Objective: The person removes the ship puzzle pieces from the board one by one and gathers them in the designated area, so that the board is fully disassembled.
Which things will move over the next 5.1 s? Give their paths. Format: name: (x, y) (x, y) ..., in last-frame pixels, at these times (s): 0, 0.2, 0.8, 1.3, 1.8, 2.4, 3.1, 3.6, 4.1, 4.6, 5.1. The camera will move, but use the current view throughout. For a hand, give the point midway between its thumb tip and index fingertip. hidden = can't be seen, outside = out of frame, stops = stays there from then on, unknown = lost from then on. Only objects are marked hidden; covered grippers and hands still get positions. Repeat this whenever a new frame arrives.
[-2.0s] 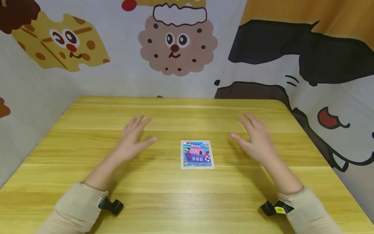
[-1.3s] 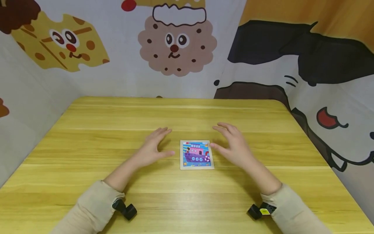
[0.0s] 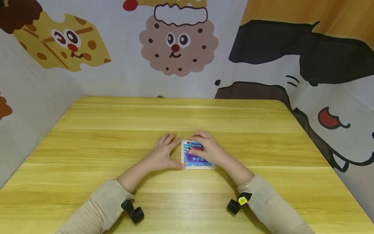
blue-and-white striped corner puzzle piece: (188, 145) (188, 145) (188, 145) (188, 145) (188, 145) (188, 144) (188, 144) (188, 144) (192, 144) (209, 141) (217, 139)
right hand: (189, 147) (188, 147) (187, 146) (187, 146) (187, 146) (187, 145) (188, 144) (191, 143) (194, 141) (211, 138) (220, 137)

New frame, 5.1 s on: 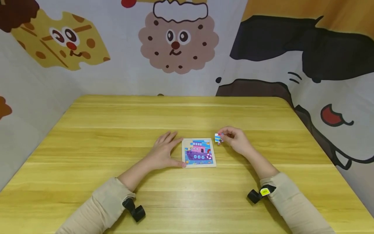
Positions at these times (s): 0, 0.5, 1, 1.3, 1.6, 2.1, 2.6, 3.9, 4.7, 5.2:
right hand: (221, 136) (222, 136) (221, 135) (221, 137) (221, 136) (218, 136) (205, 143) (194, 146) stops

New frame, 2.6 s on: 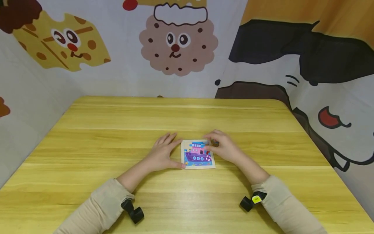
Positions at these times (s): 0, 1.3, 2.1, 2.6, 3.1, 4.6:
puzzle piece with ship cabin windows: (196, 146) (196, 145) (197, 145) (196, 144) (196, 144) (222, 136)
right hand: (204, 144) (193, 147) (193, 147) (194, 145) (195, 144) (224, 136)

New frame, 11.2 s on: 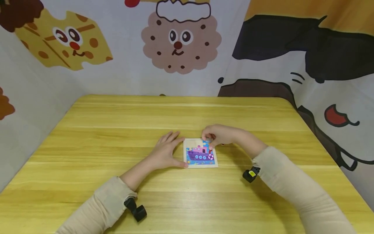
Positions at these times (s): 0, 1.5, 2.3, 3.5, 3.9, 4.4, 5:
blue sky corner puzzle piece: (208, 143) (208, 143) (210, 143) (224, 142) (243, 141) (250, 140) (248, 139)
right hand: (208, 146) (207, 146) (209, 141) (228, 139) (246, 137) (251, 136) (248, 135)

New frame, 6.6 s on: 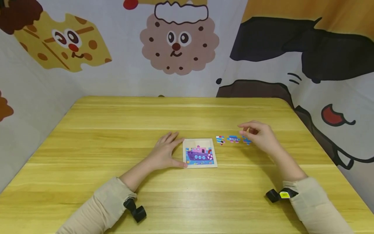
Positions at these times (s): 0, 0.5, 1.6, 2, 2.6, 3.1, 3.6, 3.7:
right hand: (241, 129) (217, 141) (194, 154) stops

